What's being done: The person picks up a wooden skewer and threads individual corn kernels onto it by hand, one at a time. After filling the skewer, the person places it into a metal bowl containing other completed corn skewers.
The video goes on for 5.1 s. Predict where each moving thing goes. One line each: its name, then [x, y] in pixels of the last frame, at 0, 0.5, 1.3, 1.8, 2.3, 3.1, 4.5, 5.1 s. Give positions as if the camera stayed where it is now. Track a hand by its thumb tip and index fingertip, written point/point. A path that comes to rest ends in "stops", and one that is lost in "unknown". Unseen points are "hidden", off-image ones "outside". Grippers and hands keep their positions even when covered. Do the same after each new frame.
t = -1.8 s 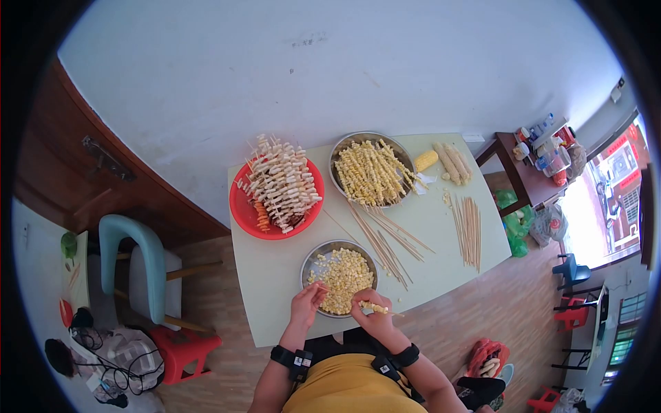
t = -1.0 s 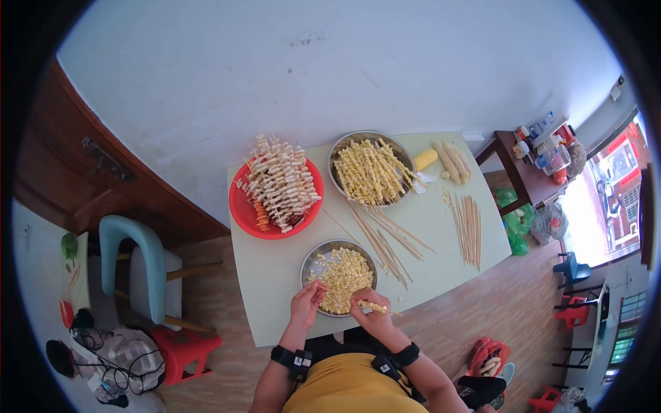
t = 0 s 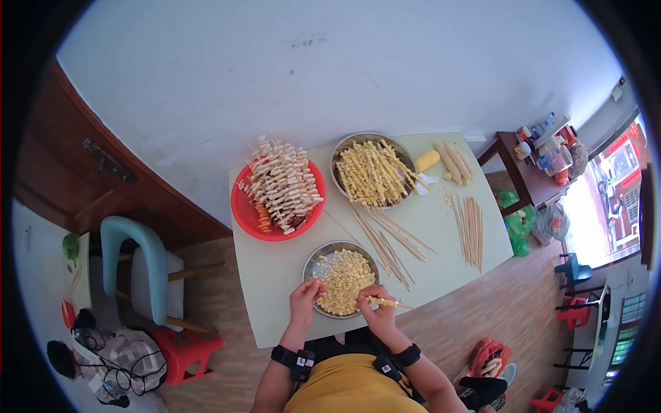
wooden skewer with corn kernels: [367, 299] [371, 293] [363, 291] [363, 289] [378, 299] [364, 304] [359, 310] [357, 310]
left hand: [315, 285]/[319, 281] [314, 286]/[318, 282] [345, 295]/[350, 294] [345, 292]/[351, 288] [323, 288]/[325, 280] [319, 284]/[321, 280] stops
right hand: [361, 297]/[365, 297] [365, 294]/[370, 292] [360, 290]/[364, 290] [368, 286]/[367, 287] [365, 297]/[368, 294] [351, 301]/[354, 298] [350, 308]/[352, 304] [348, 309]/[350, 305]

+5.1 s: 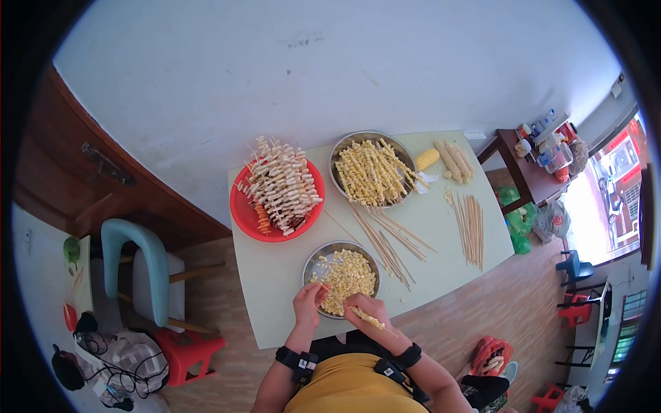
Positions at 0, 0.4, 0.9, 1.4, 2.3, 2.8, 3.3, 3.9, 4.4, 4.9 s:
wooden skewer with corn kernels: [357, 311] [373, 307] [371, 306] [368, 290] [371, 296] [387, 277] [411, 270] [396, 287] [411, 299] [378, 279]
left hand: [317, 285]/[320, 285] [316, 286]/[318, 288] [330, 293]/[332, 294] [324, 288]/[327, 289] [318, 293]/[321, 287] [331, 291]/[323, 278] [353, 275]/[346, 263] [327, 287]/[324, 272] [337, 289]/[334, 282] [318, 281]/[323, 279]
right hand: [348, 310]/[350, 306] [354, 304]/[355, 303] [356, 301]/[356, 300] [395, 283]/[376, 287] [366, 293]/[368, 290] [381, 275]/[379, 274] [404, 264]/[403, 265] [388, 282]/[387, 283] [405, 293]/[403, 294] [377, 277]/[371, 276]

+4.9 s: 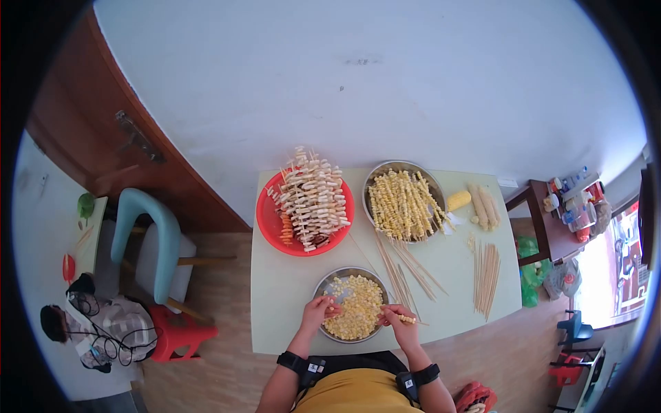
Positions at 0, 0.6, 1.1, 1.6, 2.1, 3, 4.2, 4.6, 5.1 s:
wooden skewer with corn kernels: [388, 314] [388, 316] [385, 319] [385, 323] [380, 324] [395, 326] [391, 325] [389, 330] [386, 332]
left hand: [329, 302]/[334, 300] [340, 303]/[341, 302] [339, 308]/[337, 305] [339, 307]/[339, 304] [337, 307]/[335, 305] [345, 298]/[350, 299] [339, 314]/[343, 306] stops
right hand: [388, 311]/[383, 309] [387, 315]/[383, 312] [389, 320]/[385, 317] [386, 325]/[382, 323] [379, 327]/[377, 325] [394, 322]/[388, 320] [391, 324]/[388, 321] [387, 333]/[386, 331] [382, 336]/[383, 332]

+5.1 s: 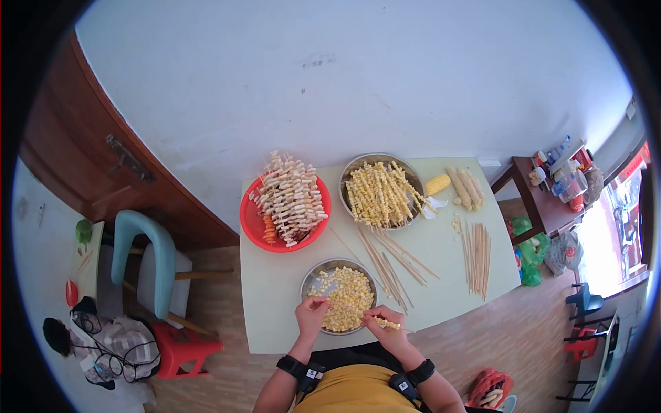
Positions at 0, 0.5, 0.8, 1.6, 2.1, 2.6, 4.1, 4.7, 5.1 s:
wooden skewer with corn kernels: [373, 318] [372, 318] [380, 308] [382, 312] [424, 310] [420, 305] [409, 287] [389, 294] [387, 299]
left hand: [326, 303]/[326, 301] [344, 309]/[344, 306] [340, 308]/[340, 303] [335, 316]/[334, 314] [345, 309]/[350, 294] [344, 316]/[336, 290] [333, 295]/[336, 288] stops
right hand: [366, 321]/[367, 317] [362, 317]/[362, 314] [377, 303]/[372, 304] [385, 308]/[378, 311] [411, 306]/[405, 308] [405, 301]/[398, 303] [390, 288]/[385, 289] [375, 296]/[372, 294] [370, 301]/[368, 299]

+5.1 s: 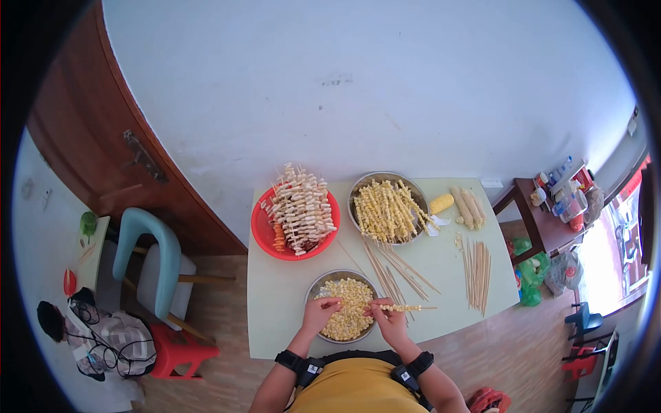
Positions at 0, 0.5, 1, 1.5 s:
wooden skewer with corn kernels: [389, 308] [388, 309] [384, 310] [369, 302]
left hand: [339, 307]/[340, 300] [339, 306]/[340, 301] [339, 304]/[340, 299] [324, 298]/[326, 295]
right hand: [374, 308]/[372, 306] [372, 309]/[369, 307] [364, 309]/[363, 306] [387, 296]/[374, 297]

